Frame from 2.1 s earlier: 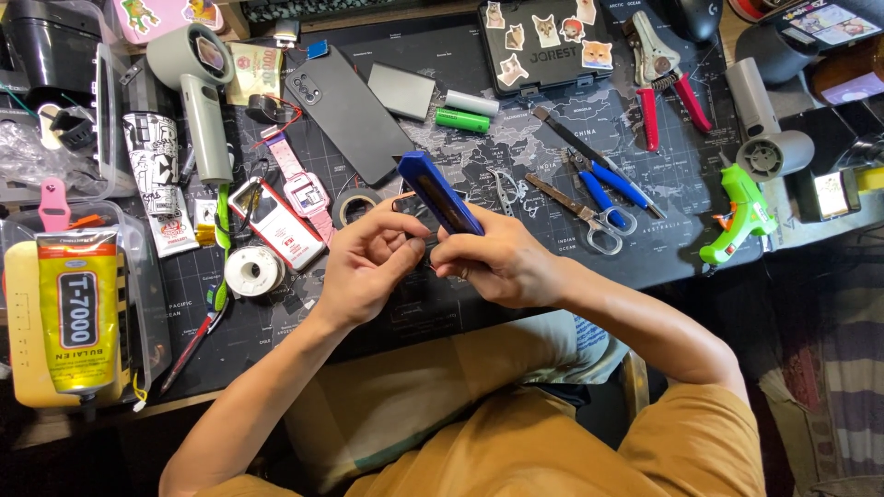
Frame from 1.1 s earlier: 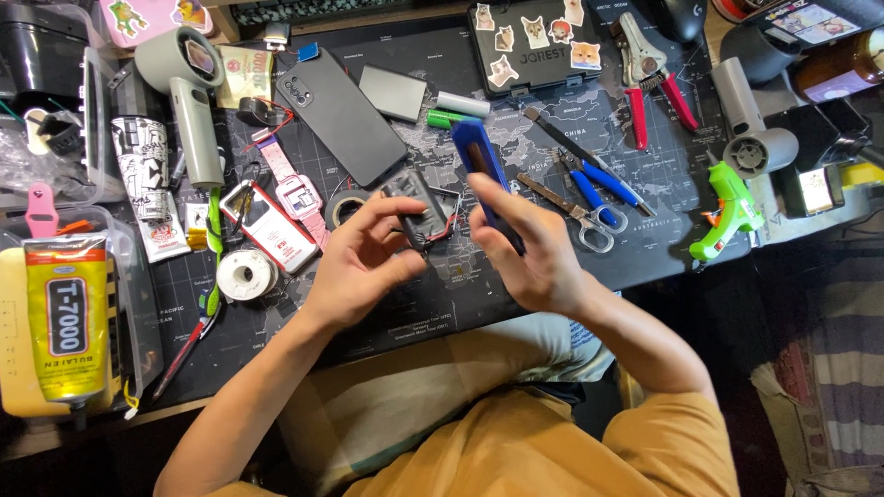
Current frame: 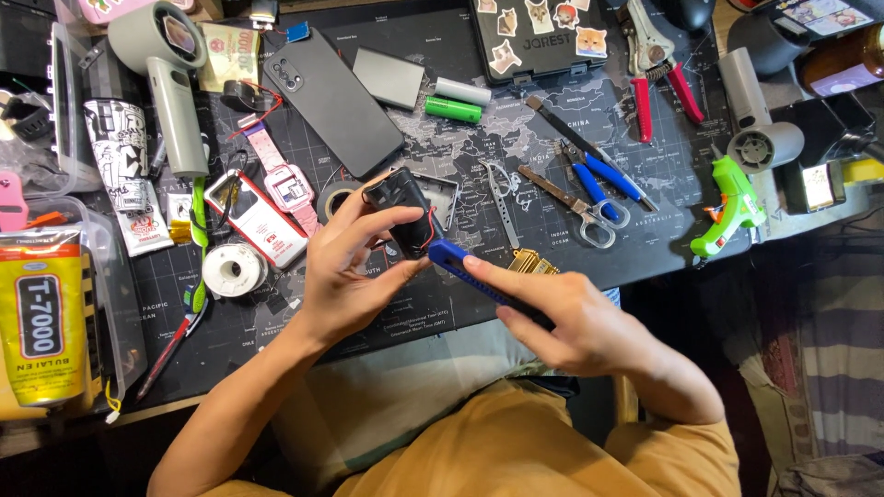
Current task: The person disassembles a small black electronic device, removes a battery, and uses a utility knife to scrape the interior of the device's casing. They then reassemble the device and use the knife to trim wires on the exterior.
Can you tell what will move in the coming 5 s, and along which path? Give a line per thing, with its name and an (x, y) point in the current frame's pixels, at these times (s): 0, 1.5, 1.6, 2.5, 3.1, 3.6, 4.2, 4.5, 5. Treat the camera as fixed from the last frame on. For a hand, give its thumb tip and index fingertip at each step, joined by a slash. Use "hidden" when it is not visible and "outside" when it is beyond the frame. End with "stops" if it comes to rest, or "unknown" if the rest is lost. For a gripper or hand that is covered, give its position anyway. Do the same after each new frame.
blue utility knife: (489, 283) (481, 275) (481, 275) (470, 270) (488, 265) (492, 260) (496, 251) (496, 184) (427, 176)
black battery pack with red wire: (402, 213) (407, 209) (407, 209) (394, 197) (405, 210) (408, 210) (407, 212) (419, 236) (417, 232)
left hand: (424, 254)/(412, 216) (424, 259)/(408, 192) (422, 259)/(407, 192) (420, 248)/(399, 192) (422, 258)/(413, 203) (422, 262)/(414, 203) (426, 266)/(416, 201) (419, 293)/(407, 189) (406, 286)/(392, 189)
right hand: (508, 309)/(471, 261) (501, 295)/(452, 248) (502, 293)/(452, 247) (489, 292)/(449, 249) (512, 281)/(452, 247) (512, 272)/(444, 237) (514, 278)/(461, 225) (480, 246)/(455, 198) (435, 233)/(426, 207)

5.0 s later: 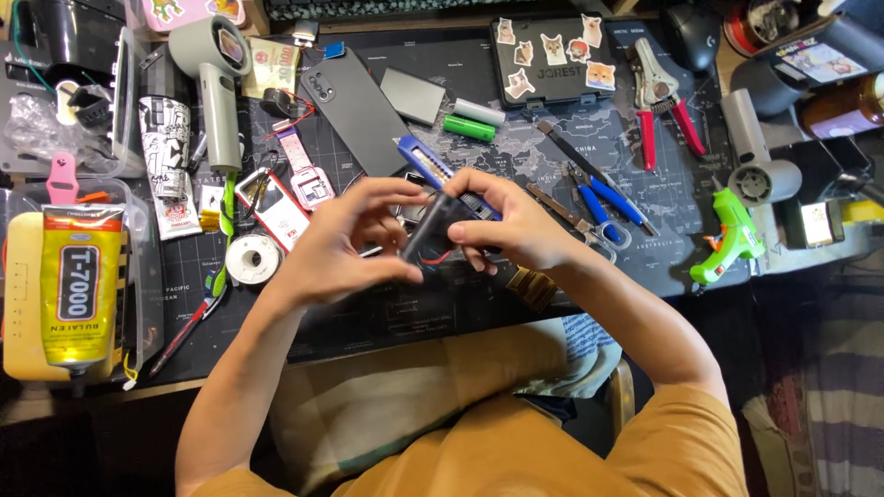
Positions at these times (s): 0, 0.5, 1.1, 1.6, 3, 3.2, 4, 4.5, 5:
blue utility knife: (449, 179) (464, 159) (449, 182) (444, 178) (452, 168) (445, 169) (428, 178) (431, 178) (443, 169)
black battery pack with red wire: (435, 231) (432, 208) (423, 225) (424, 223) (435, 208) (430, 211) (423, 223) (436, 221) (443, 213)
left hand: (422, 279)/(417, 187) (394, 208)/(390, 204) (379, 210)/(386, 215) (382, 218)/(383, 226) (394, 199)/(397, 200) (387, 199)/(393, 200) (379, 210)/(388, 210) (367, 195)/(377, 208) (405, 211)/(407, 212)
right hand: (452, 233)/(445, 209) (437, 235)/(455, 210) (424, 251)/(446, 242) (425, 255)/(444, 241) (433, 240)/(458, 225) (430, 243)/(453, 229) (417, 237)/(421, 223) (425, 230)/(428, 228) (427, 223)/(432, 223)

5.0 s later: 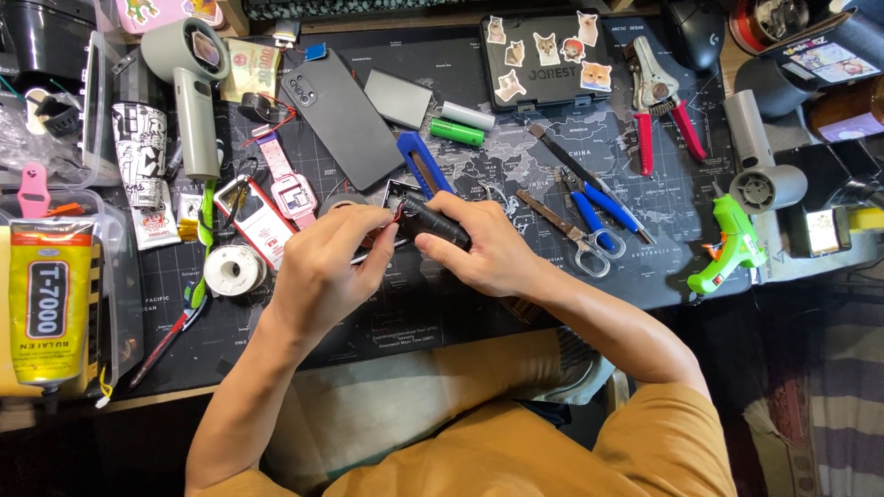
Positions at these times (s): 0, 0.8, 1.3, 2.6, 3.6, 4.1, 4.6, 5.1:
blue utility knife: (432, 178) (430, 179) (425, 191) (404, 212) (421, 200) (444, 200) (445, 209) (439, 208)
black battery pack with red wire: (432, 224) (436, 227) (442, 232) (438, 276) (436, 250) (441, 265) (442, 271) (440, 273)
left hand: (393, 222)/(395, 223) (393, 205)/(417, 208) (397, 250)/(420, 226) (430, 315)/(422, 267) (423, 261)/(403, 256) (405, 281)/(437, 293) (411, 290)/(444, 293) (434, 300)/(439, 294)
right hand: (416, 233)/(422, 233) (420, 239)/(421, 230) (429, 251)/(428, 247) (447, 299)/(430, 276) (428, 268)/(428, 249) (441, 279)/(426, 249) (448, 289)/(423, 257) (444, 289)/(421, 263)

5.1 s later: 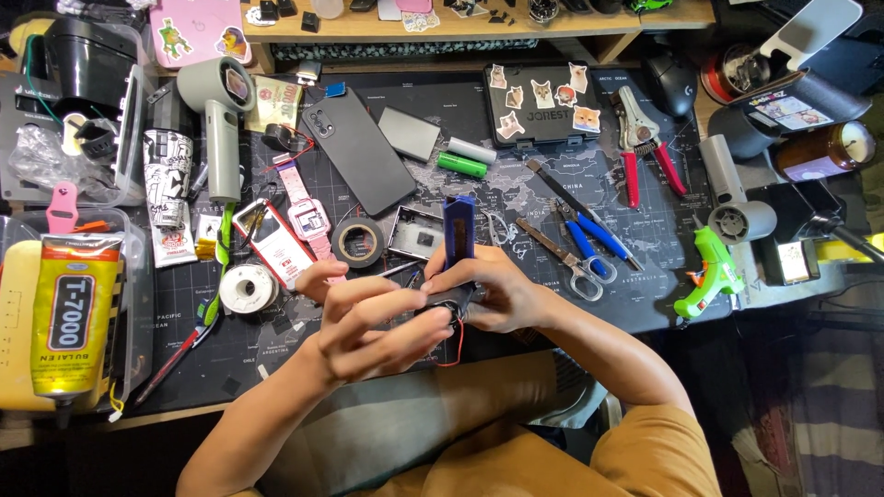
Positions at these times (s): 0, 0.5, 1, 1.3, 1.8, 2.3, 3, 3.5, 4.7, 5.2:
blue utility knife: (460, 242) (463, 239) (541, 180) (539, 187) (524, 186) stops
black battery pack with red wire: (447, 301) (431, 295) (309, 241) (297, 228) (367, 303) (400, 297) (383, 277) (388, 284) stops
roll of black electrical tape: (358, 242) (358, 242) (358, 242) (358, 242) (362, 228) (374, 220) (439, 283) (455, 398) (432, 405) (451, 397)
left hand: (441, 327)/(447, 321) (434, 306)/(431, 275) (321, 246)/(287, 213) (314, 243)/(285, 207) (387, 294)/(383, 278) (425, 312)/(432, 312) (390, 313)/(405, 300) (418, 408)/(418, 381) (403, 409)/(405, 407) (431, 385)/(425, 370)
right hand: (449, 317)/(427, 291) (432, 325)/(421, 281) (532, 207)/(509, 177) (538, 215)/(529, 190) (374, 244)/(355, 195) (392, 234)/(373, 175) (421, 288)/(432, 230) (431, 398)/(443, 347) (423, 408)/(418, 363) (425, 386)/(425, 347)

